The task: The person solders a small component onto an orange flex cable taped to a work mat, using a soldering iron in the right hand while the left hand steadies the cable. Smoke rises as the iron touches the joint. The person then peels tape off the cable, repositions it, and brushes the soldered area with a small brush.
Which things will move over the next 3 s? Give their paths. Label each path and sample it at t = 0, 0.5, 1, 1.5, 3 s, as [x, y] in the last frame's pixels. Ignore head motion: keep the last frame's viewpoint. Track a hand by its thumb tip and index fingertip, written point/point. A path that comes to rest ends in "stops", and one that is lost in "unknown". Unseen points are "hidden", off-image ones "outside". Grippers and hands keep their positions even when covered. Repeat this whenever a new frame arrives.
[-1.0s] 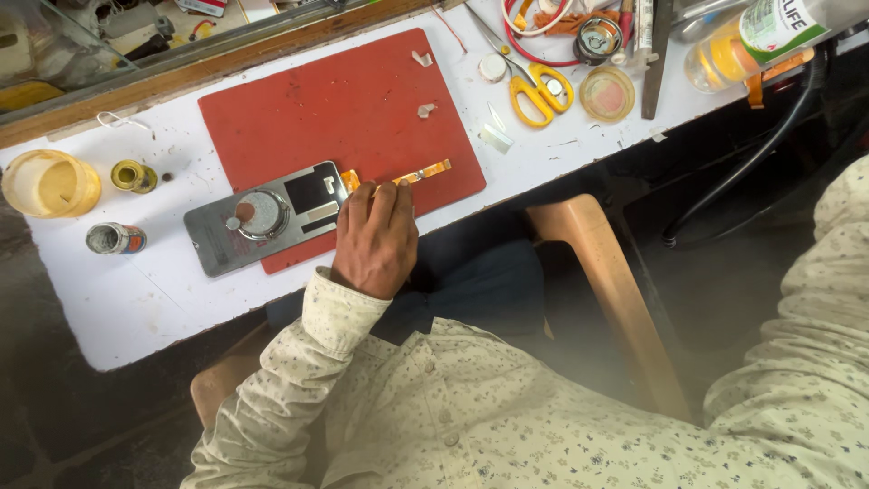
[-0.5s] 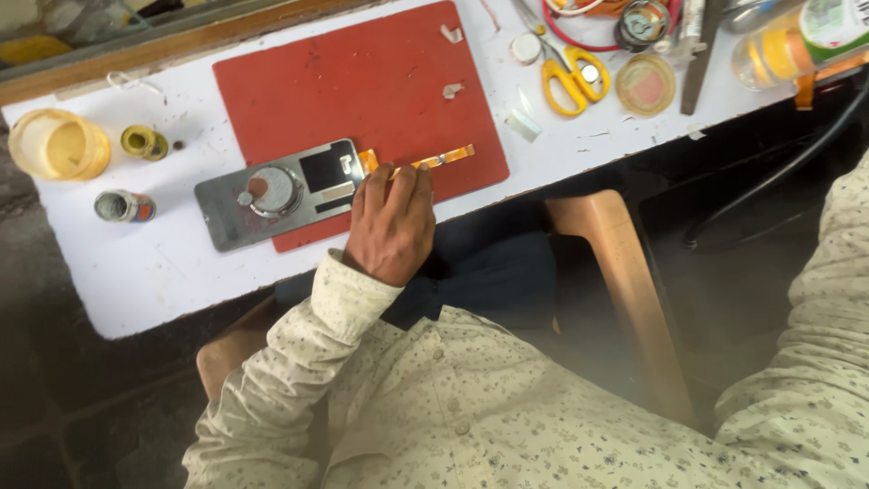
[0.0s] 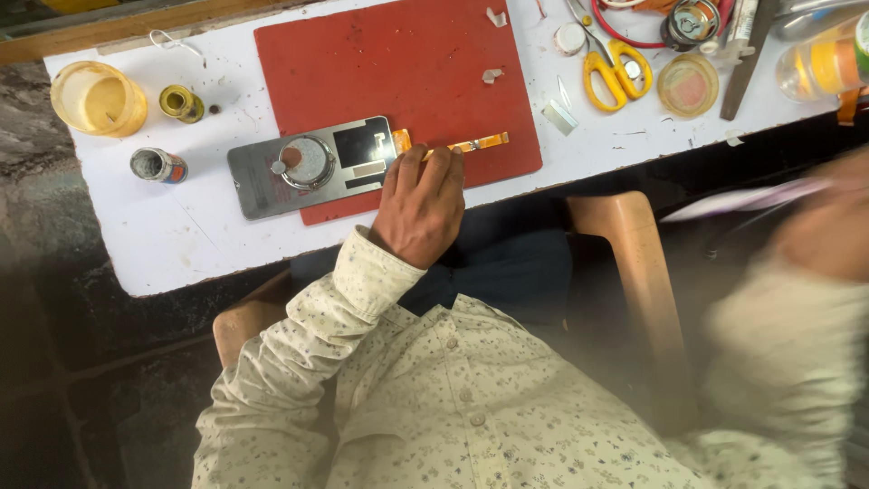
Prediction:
white and purple toothbrush: [754, 200] [543, 213] [499, 185] [512, 183] [534, 172]
right hand: outside/[840, 165] [553, 277]/[551, 233] [534, 258]/[521, 207] [542, 261]/[530, 209] [553, 245]/[544, 194]

